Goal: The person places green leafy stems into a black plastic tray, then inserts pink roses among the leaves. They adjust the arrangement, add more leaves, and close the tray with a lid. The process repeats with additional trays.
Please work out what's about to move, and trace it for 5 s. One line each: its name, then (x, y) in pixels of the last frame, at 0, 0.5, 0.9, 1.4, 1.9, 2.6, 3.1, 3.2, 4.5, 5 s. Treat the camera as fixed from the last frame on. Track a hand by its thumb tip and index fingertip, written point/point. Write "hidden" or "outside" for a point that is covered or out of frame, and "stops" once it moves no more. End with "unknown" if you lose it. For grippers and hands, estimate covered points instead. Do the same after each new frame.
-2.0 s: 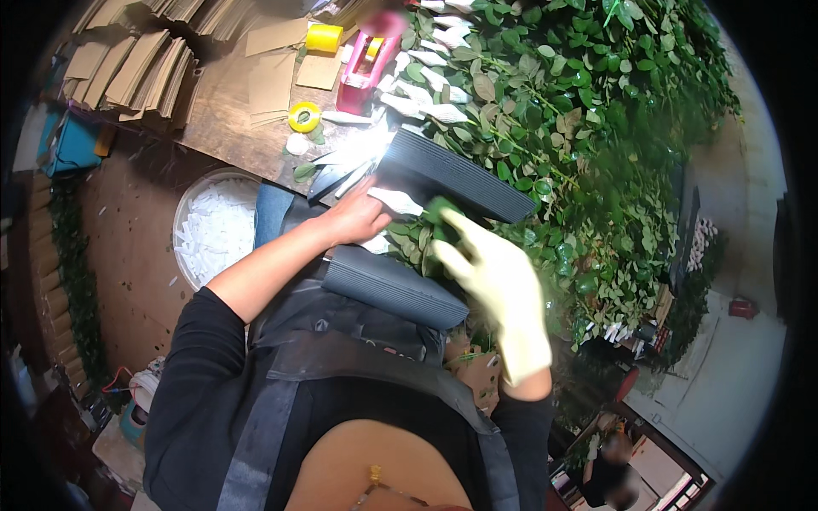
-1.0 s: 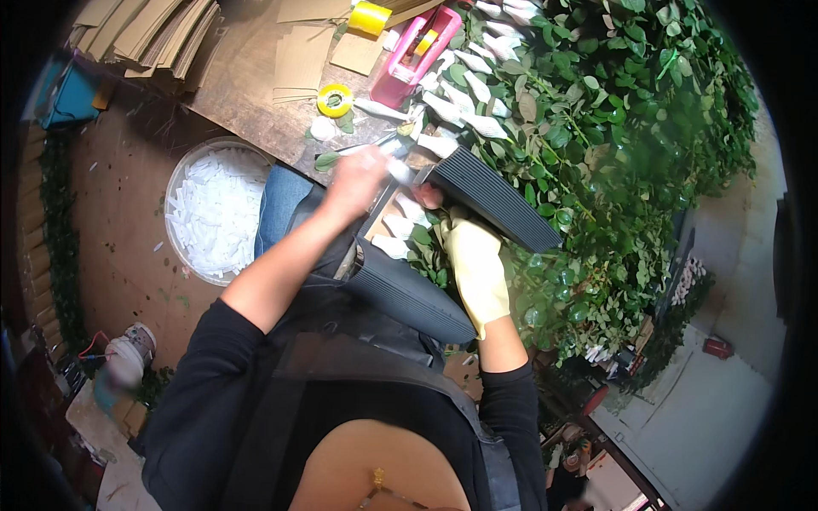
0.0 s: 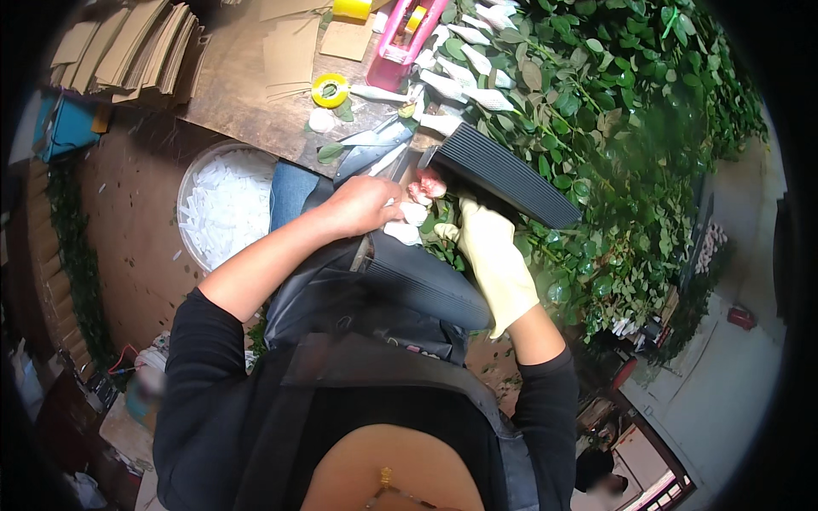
white mesh bud sleeves: (390, 204) (346, 212) (365, 196) (343, 245) (353, 251) hidden hidden hidden hidden hidden
left hand: (403, 217)/(392, 206) (391, 192)/(380, 183) (383, 182)/(372, 186) (389, 235)/(377, 223) (368, 213)/(361, 219) (374, 207)/(405, 162) (375, 207)/(404, 172) (385, 209)/(404, 166) (409, 221)/(410, 180) (416, 209)/(410, 175)
right hand: (439, 230)/(465, 194) (442, 226)/(462, 200) (434, 226)/(457, 204) (431, 250)/(433, 243) (432, 241)/(427, 239) (433, 243)/(436, 241) (429, 246)/(424, 243) (429, 244)/(423, 243) (430, 212)/(437, 208) (439, 198)/(444, 192)

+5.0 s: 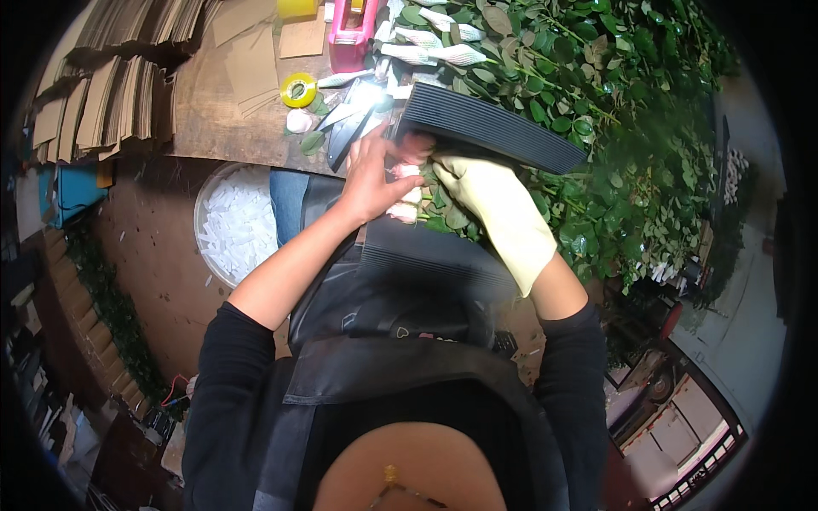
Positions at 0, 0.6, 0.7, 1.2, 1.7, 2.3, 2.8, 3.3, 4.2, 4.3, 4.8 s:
black corrugated sheet: hidden hidden hidden hidden hidden hidden hidden hidden (476, 127) (482, 128) (461, 109)
left hand: (417, 184)/(403, 152) (413, 170)/(406, 151) (413, 171)/(405, 150) (417, 167)/(396, 130) (339, 155)/(337, 145) (419, 195)/(394, 130) unknown
right hand: (436, 167)/(441, 160) (452, 169)/(441, 147) (447, 172)/(431, 145) (443, 173)/(439, 154) (414, 180)/(404, 168) (437, 174)/(428, 158) (423, 256)/(407, 211) (547, 191)/(458, 128) (442, 225)/(437, 221) (442, 222)/(439, 221) (444, 148)/(446, 115)

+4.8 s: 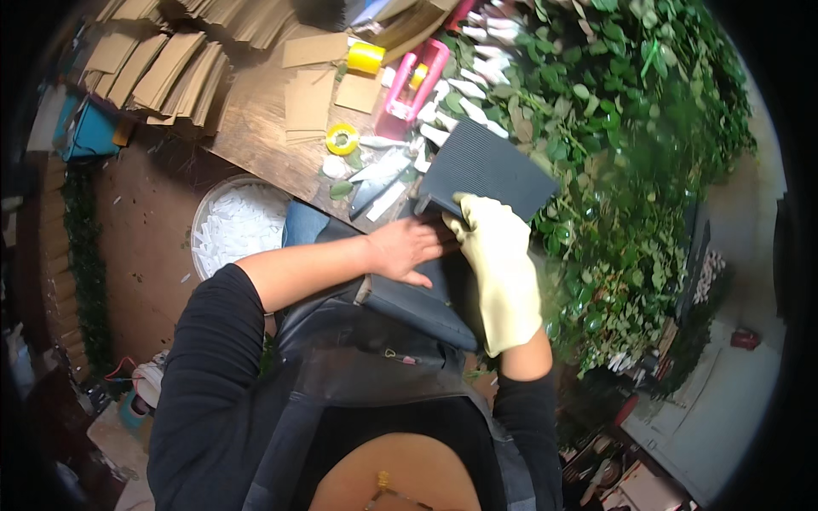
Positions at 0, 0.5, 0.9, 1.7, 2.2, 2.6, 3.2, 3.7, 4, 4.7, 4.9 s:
black corrugated sheet: (470, 198) (487, 196) (497, 207) (483, 205) (491, 212) stops
brown cardboard piece: (309, 102) (310, 91) (329, 92) (420, 248) (427, 246) (426, 251) (428, 251) (434, 252) (435, 251) (440, 238) (440, 238)
pink rose with leafy stem: hidden hidden hidden hidden hidden hidden hidden (582, 178) (560, 256) (483, 306) (478, 304)
left hand: (432, 287)/(443, 249) (437, 255)/(461, 239) (443, 258)/(465, 233) (382, 247)/(404, 220) (403, 263)/(407, 254) (394, 266)/(403, 252) (393, 265)/(413, 249) (393, 263)/(415, 249) (392, 268)/(419, 242) (390, 282)/(395, 261) (389, 284)/(393, 261)
right hand: (448, 226)/(457, 199) (300, 125)/(331, 87) (333, 118)/(363, 76) (427, 262)/(434, 269) (558, 237)/(571, 212) (550, 238)/(551, 223) (568, 227)/(567, 213) (599, 189)/(602, 177) (590, 279)/(593, 264) (527, 204)/(544, 179) (556, 196)/(554, 190)

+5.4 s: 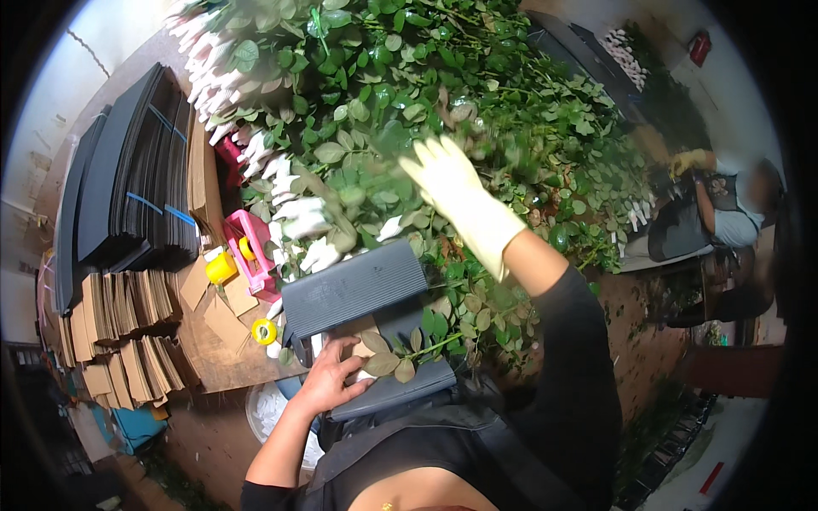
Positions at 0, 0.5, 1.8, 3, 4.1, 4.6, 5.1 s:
pink rose with leafy stem: hidden (415, 174) (424, 325) stops
pink rose with leafy stem: hidden hidden (420, 170) (420, 309) stops
pink rose with leafy stem: hidden hidden hidden (460, 243) (436, 163) (459, 292) (431, 313)
left hand: (368, 384)/(363, 366) (369, 383)/(358, 368) (365, 366)/(368, 355) (358, 361)/(350, 345) (365, 349)/(355, 342) (367, 350)/(348, 325) (367, 352)/(351, 332)
right hand: (425, 176)/(405, 154) (419, 168)/(414, 158) (438, 170)/(438, 163) (471, 234)/(468, 220) (476, 156)/(457, 148) (494, 292)/(479, 284) (391, 188)/(393, 183)

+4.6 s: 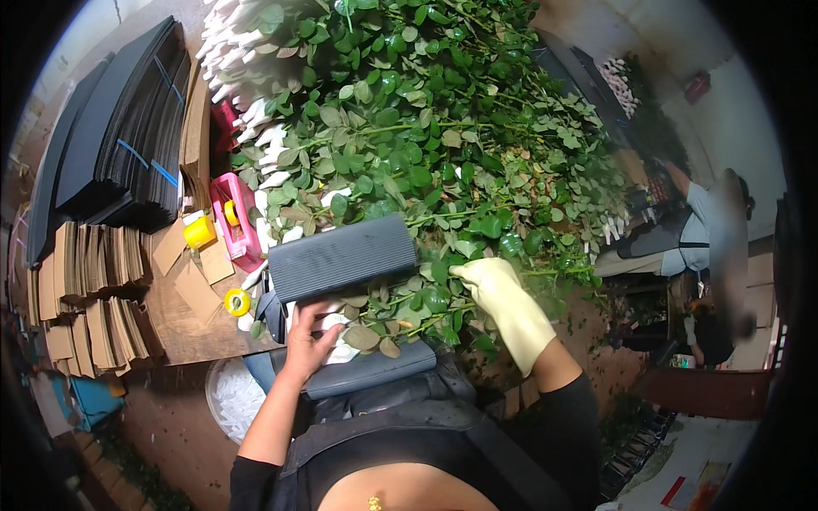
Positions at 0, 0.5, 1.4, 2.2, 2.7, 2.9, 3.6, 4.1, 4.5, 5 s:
pink rose with leafy stem: (394, 314) (394, 314) (394, 314) (394, 314) (394, 314) (394, 314) (394, 314) (394, 314) (374, 320) (354, 326)
pink rose with leafy stem: (391, 297) (391, 297) (391, 297) (391, 297) (391, 297) (391, 297) (391, 297) (360, 308) (339, 315) (339, 315)
pink rose with leafy stem: (441, 278) (416, 293) (416, 293) hidden hidden hidden hidden hidden hidden hidden
pink rose with leafy stem: hidden (387, 156) (413, 153) (402, 226) (398, 302) (358, 296) (349, 291) (337, 304) stops
white mesh bud sleeves: hidden hidden hidden (252, 260) (343, 295) (341, 293) (307, 309) (303, 328) (299, 364) (276, 388)
left hand: (343, 329)/(326, 301) (342, 331)/(327, 309) (344, 318)/(329, 293) (353, 316)/(335, 296) (353, 316)/(340, 295) (352, 318)/(337, 293) (316, 301)/(309, 308) (318, 324)/(307, 329) (301, 331)/(294, 341) (288, 361)/(280, 362)
right hand: (473, 284)/(458, 275) (385, 171)/(387, 167) (418, 155)/(411, 150) (462, 191)/(449, 179) (457, 286)/(440, 253) (375, 297)/(385, 276) (364, 291)/(380, 279) (364, 314)/(386, 302) (372, 326)/(381, 299) (365, 322)/(364, 293)

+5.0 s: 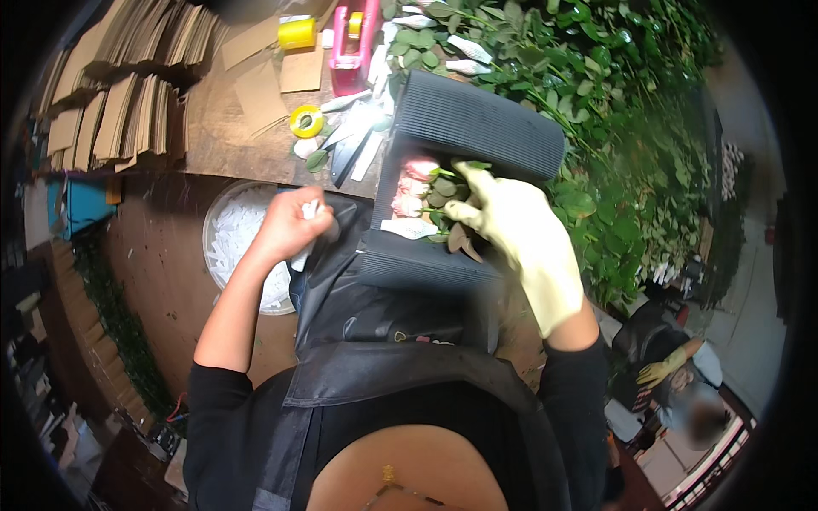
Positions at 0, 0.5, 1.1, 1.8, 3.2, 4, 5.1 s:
pink rose with leafy stem: (431, 231) (422, 230) (418, 228) stops
pink rose with leafy stem: (421, 188) (421, 188) (421, 188) (427, 188) (445, 200) (552, 245) hidden
white mesh bud sleeves: (305, 236) (361, 258) hidden hidden hidden hidden hidden
left hand: (335, 211)/(323, 209) (390, 219)/(382, 228) (413, 228)/(394, 171) (426, 220)/(412, 202) (425, 220)/(424, 201) (414, 217)/(411, 197) (413, 218)/(409, 181)
right hand: (453, 209)/(461, 178) (440, 228)/(440, 225) (436, 236)/(445, 228) (446, 209)/(455, 197) (438, 207)/(435, 207) (538, 262)/(551, 221) (430, 210)/(437, 201)

